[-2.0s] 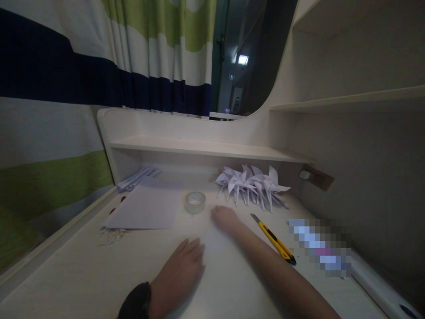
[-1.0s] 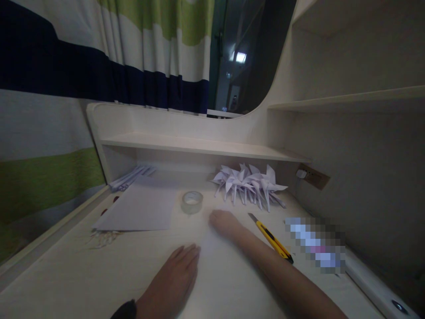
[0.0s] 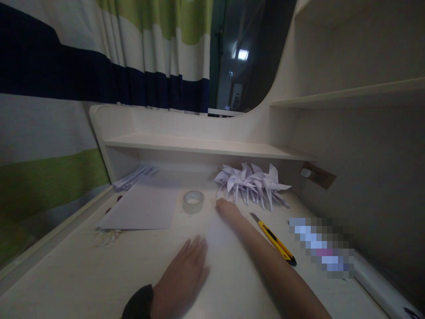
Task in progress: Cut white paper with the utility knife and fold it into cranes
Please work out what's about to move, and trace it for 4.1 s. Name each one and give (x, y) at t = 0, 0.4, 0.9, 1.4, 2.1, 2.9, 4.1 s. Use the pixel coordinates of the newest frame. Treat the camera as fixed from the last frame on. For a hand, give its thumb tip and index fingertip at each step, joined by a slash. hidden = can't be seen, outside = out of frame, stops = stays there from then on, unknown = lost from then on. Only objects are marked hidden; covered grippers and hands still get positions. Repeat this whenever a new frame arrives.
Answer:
folded white paper sheet: (216, 236) (215, 239) (217, 247) (216, 252) (220, 252) (227, 241) (218, 240)
left hand: (207, 268)/(211, 246) (196, 297)/(206, 269) outside/(223, 306) (207, 227)/(199, 214) (212, 249)/(208, 244) (198, 219)/(193, 228) (205, 231)/(204, 233)
right hand: (218, 207)/(218, 207) (218, 207)/(218, 207) (222, 221)/(224, 223) (216, 254)/(216, 231) (226, 266)/(231, 243) (232, 229)/(231, 224) (229, 236)/(226, 230)

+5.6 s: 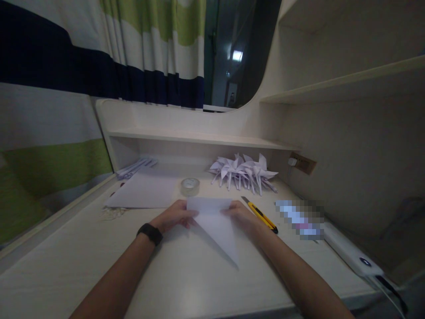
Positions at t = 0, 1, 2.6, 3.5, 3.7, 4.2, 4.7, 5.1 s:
folded white paper sheet: (215, 222) (208, 196) (217, 220) (209, 214) (208, 216) (202, 218) (207, 223) (208, 216)
left hand: (199, 214)/(201, 214) (199, 202)/(200, 204) (198, 214)/(199, 214) (196, 194)/(201, 201) (198, 197)/(201, 202) (201, 202)/(201, 204) (208, 211)/(206, 217) (209, 212)/(206, 218)
right hand: (222, 215)/(218, 211) (219, 210)/(216, 208) (225, 213)/(221, 211) (221, 209)/(216, 202) (220, 209)/(215, 203) (218, 213)/(212, 202) (213, 215)/(211, 216) (213, 220)/(215, 222)

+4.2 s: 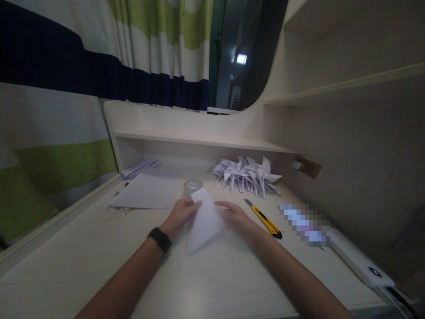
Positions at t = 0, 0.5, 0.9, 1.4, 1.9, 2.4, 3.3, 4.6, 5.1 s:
folded white paper sheet: (205, 221) (210, 225) (212, 219) (211, 220) (210, 216) (209, 213) (208, 214) (215, 211) (221, 213)
left hand: (204, 204)/(204, 206) (212, 214)/(209, 219) (212, 214)/(209, 220) (212, 216)/(207, 221) (212, 220)/(211, 211) (209, 216)/(213, 213) (211, 219)/(211, 213) (213, 209)/(211, 216) (209, 209)/(216, 208)
right hand: (221, 216)/(215, 204) (216, 217)/(215, 219) (216, 223)/(218, 225) (215, 224)/(216, 224) (216, 216)/(216, 220) (219, 215)/(219, 222) (217, 223)/(222, 226) (219, 212)/(218, 212) (229, 211)/(222, 207)

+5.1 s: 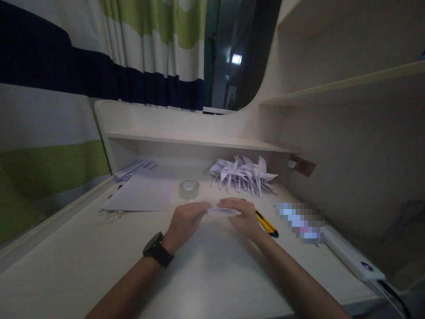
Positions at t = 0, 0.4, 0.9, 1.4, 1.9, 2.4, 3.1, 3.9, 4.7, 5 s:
folded white paper sheet: (218, 214) (217, 213) (217, 212) (217, 212) (216, 212) (217, 210) (219, 211) (220, 218) (213, 230) (211, 228)
left hand: (205, 210)/(212, 208) (205, 210)/(211, 208) (204, 211)/(211, 208) (204, 211)/(211, 209) (204, 212)/(210, 209) (204, 212)/(211, 211) (210, 215)/(213, 211) (213, 217)/(210, 226) (214, 219)/(212, 227) (214, 217)/(213, 224)
right hand: (225, 211)/(218, 207) (226, 211)/(220, 209) (226, 210)/(222, 208) (226, 211)/(224, 209) (227, 212)/(226, 208) (227, 212)/(227, 208) (228, 209)/(228, 206) (232, 201)/(228, 202) (222, 202)/(226, 215) (220, 203)/(224, 215)

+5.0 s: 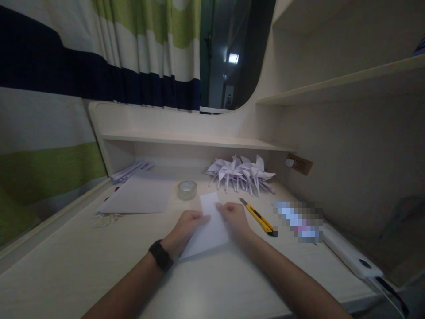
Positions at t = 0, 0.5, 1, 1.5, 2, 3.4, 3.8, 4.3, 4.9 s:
folded white paper sheet: (209, 229) (210, 250) (217, 251) (218, 247) (215, 246) (213, 234) (214, 235) (226, 224) (215, 238)
left hand: (211, 218)/(210, 225) (206, 212)/(204, 219) (207, 222)/(203, 228) (206, 219)/(201, 226) (204, 221)/(200, 226) (204, 220)/(202, 226) (205, 224)/(202, 232) (199, 225)/(199, 230) (205, 224)/(203, 230)
right hand: (217, 203)/(221, 216) (207, 220)/(216, 228) (208, 230)/(217, 235) (214, 228)/(215, 231) (216, 227)/(217, 229) (215, 215)/(216, 217) (216, 215)/(216, 217) (227, 206)/(227, 207) (217, 220)/(217, 220)

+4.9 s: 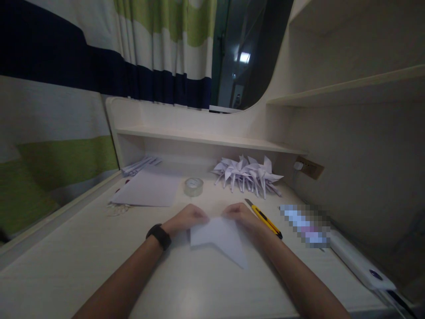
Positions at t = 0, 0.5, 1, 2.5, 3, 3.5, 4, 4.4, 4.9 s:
folded white paper sheet: (220, 236) (223, 249) (214, 239) (218, 233) (223, 235) (224, 237) (223, 239) (222, 238) (220, 243)
yellow utility knife: (264, 220) (264, 220) (264, 220) (264, 220) (264, 220) (262, 217) (259, 211) (259, 213) (253, 206)
left hand: (211, 221)/(209, 226) (213, 229)/(211, 234) (205, 221)/(201, 227) (211, 222)/(209, 210) (221, 239)/(224, 217) (219, 237)/(220, 224) (219, 237)/(220, 224) (217, 236)/(221, 225) (210, 231)/(219, 225)
right hand: (223, 218)/(223, 218) (226, 231)/(228, 234) (229, 216)/(225, 219) (222, 218)/(224, 222) (224, 218)/(226, 222) (257, 212)/(265, 213) (252, 212)/(253, 208) (255, 206)/(255, 212) (252, 208)/(252, 212)

